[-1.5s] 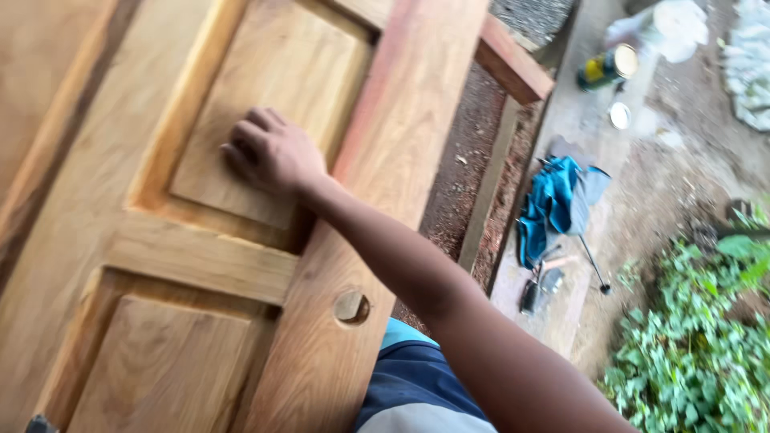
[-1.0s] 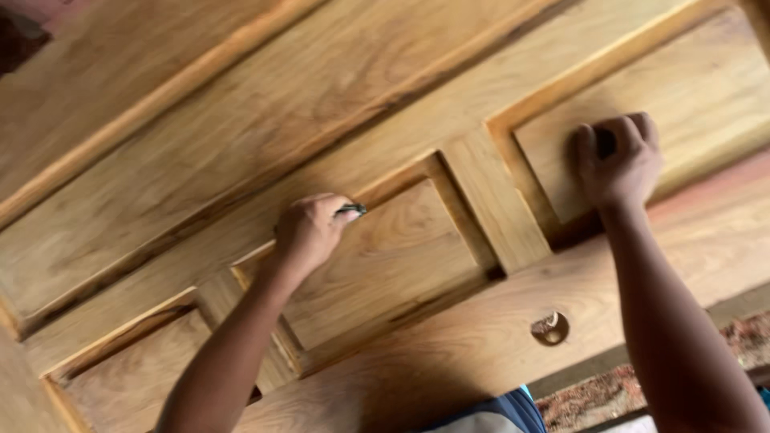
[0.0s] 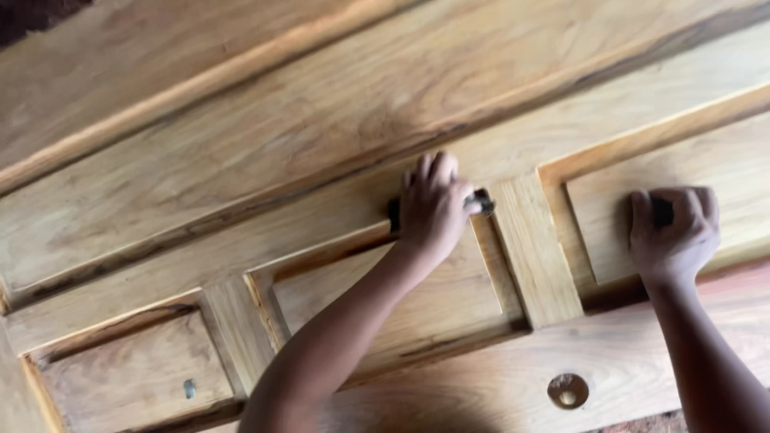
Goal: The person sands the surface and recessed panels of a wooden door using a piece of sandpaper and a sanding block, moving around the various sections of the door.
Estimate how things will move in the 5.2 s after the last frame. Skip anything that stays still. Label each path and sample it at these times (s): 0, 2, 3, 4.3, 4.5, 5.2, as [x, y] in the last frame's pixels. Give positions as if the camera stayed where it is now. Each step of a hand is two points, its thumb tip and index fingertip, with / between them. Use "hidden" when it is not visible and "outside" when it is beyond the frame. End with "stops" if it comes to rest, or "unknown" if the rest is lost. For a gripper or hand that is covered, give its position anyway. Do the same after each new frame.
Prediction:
folded dark gray sandpaper: [463, 204] [359, 245] [263, 271] [408, 226] [401, 221] [309, 249]
left hand: [467, 203]/[454, 198] [160, 276]/[142, 280] [149, 268]/[118, 264] [137, 266]/[114, 262] stops
right hand: [646, 188]/[654, 197] [380, 246]/[367, 245] [284, 263]/[263, 268] [404, 231]/[396, 227] [405, 219]/[405, 219] [309, 241]/[300, 251]

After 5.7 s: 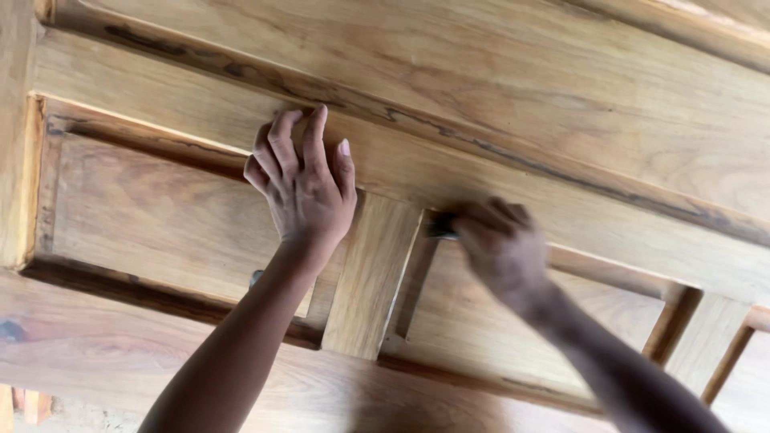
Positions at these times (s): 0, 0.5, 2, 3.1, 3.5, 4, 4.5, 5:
folded dark gray sandpaper: [446, 225] [484, 236] [643, 294] outside outside [635, 379] [709, 345] [664, 386]
left hand: [340, 142]/[317, 109] [340, 145]/[319, 116] [358, 158]/[349, 133] [588, 269]/[639, 248] outside [628, 404]/[678, 390] [712, 388]/[750, 363] [689, 404]/[718, 377]
right hand: [467, 221]/[462, 232] [495, 234]/[494, 246] [597, 290]/[593, 279] outside outside outside outside outside

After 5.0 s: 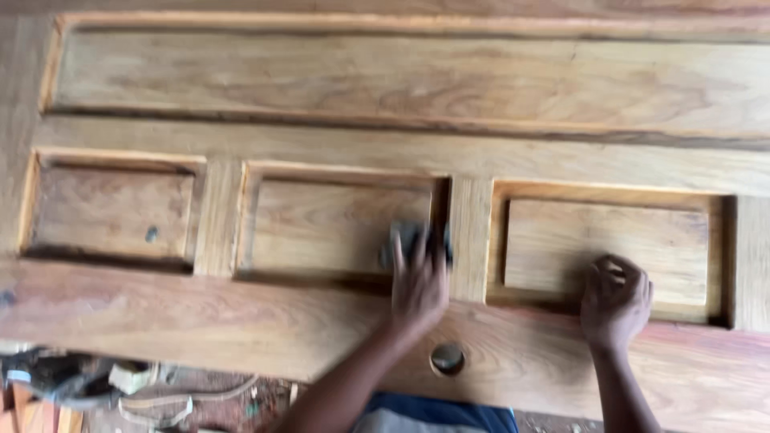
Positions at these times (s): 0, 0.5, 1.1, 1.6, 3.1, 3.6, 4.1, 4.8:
folded dark gray sandpaper: [414, 243] [435, 244] [428, 221] [431, 205] [460, 183] [442, 252] [447, 256] [447, 248]
left hand: [447, 260]/[442, 223] [468, 244]/[457, 214] [455, 224]/[452, 198] [452, 213]/[451, 191] [367, 301]/[369, 301] [344, 302]/[346, 302] [345, 301]/[349, 301] [350, 296]/[354, 298]
right hand: [592, 269]/[612, 263] [565, 279]/[579, 267] [560, 282]/[570, 271] [562, 283]/[572, 278] [453, 208]/[464, 213] [470, 261]/[450, 279] [465, 262]/[447, 274] [455, 274]/[437, 284]

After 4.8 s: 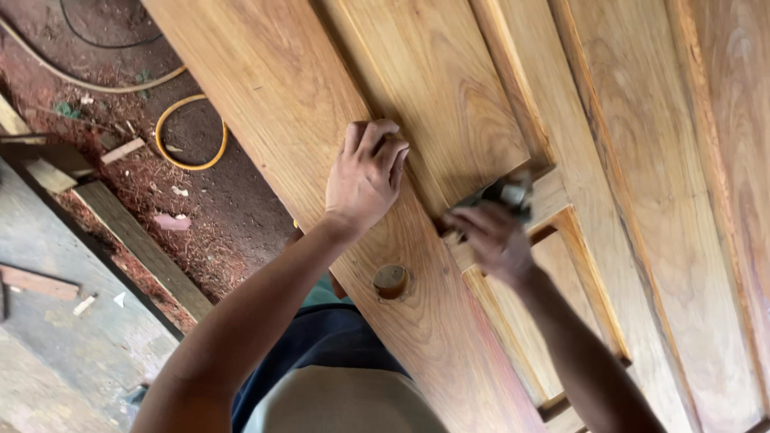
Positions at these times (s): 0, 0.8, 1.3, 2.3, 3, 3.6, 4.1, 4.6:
folded dark gray sandpaper: [494, 202] [533, 179] [601, 159] [530, 329] [487, 203] [493, 202] [469, 213] [522, 172]
left hand: [404, 148]/[400, 153] [406, 147]/[402, 151] [432, 157]/[426, 155] [526, 199]/[543, 165] [499, 113]/[507, 101] [516, 96]/[522, 93] [513, 94]/[521, 94] [504, 100]/[522, 99]
right hand: [473, 226]/[452, 218] [478, 233]/[470, 209] [557, 177]/[548, 162] [540, 325]/[541, 316] [493, 188]/[491, 213] [504, 182]/[499, 211] [480, 194]/[484, 213] [522, 162]/[521, 194]

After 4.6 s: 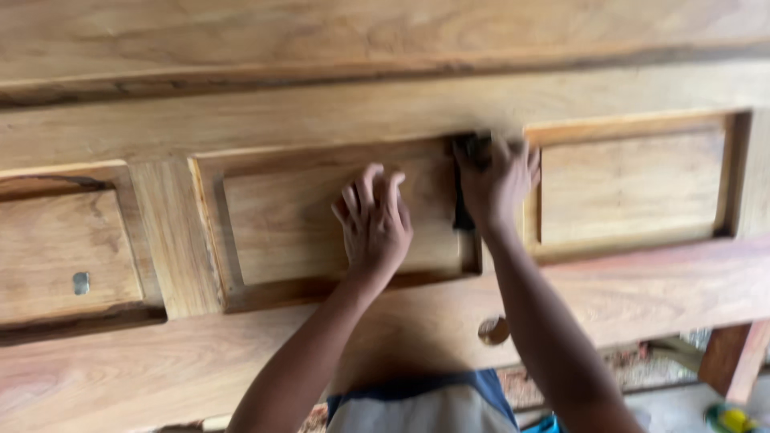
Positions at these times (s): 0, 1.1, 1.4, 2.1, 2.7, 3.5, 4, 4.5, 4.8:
folded dark gray sandpaper: [467, 171] [466, 174] [535, 295] [524, 256] [397, 158] [402, 157] [563, 231] [654, 260] [674, 246]
left hand: [393, 196]/[401, 184] [402, 199]/[409, 179] [443, 179]/[449, 152] [470, 178]/[467, 186] [400, 160]/[399, 158] [426, 158]/[434, 155] [569, 243]/[589, 232] [661, 267]/[680, 256] [676, 255]/[704, 241]
right hand: [457, 168]/[487, 182] [459, 164]/[482, 176] [538, 280]/[559, 285] [545, 261]/[544, 261] [636, 240]/[642, 235] [639, 250]/[631, 254] [667, 265]/[666, 262] outside outside

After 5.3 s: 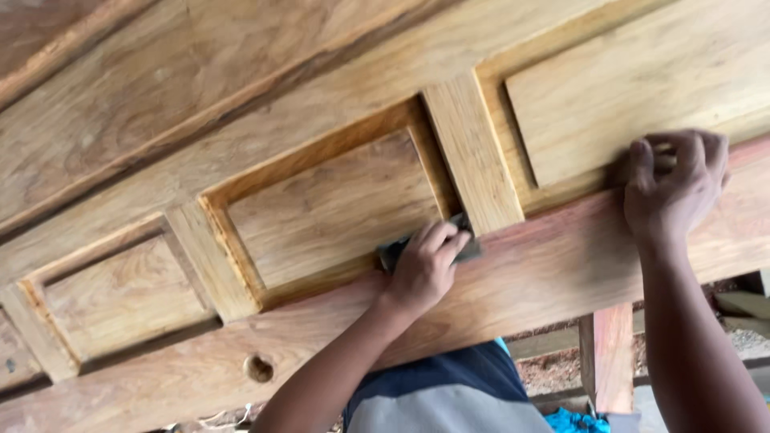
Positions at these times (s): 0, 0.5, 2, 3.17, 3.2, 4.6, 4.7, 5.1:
folded dark gray sandpaper: [423, 247] [417, 242] [405, 250] [427, 245] [427, 250] [312, 282] [284, 292] [307, 277]
left hand: [444, 248]/[459, 232] [427, 262]/[449, 242] [411, 273]/[428, 247] [443, 252]/[465, 231] [430, 254]/[451, 236] [153, 269]/[141, 268] stops
right hand: [646, 144]/[655, 141] [652, 141]/[664, 144] [645, 142]/[660, 142] [651, 137]/[666, 149] [653, 137]/[668, 149] [293, 300]/[295, 296] [279, 308]/[273, 306] [293, 299]/[292, 298]

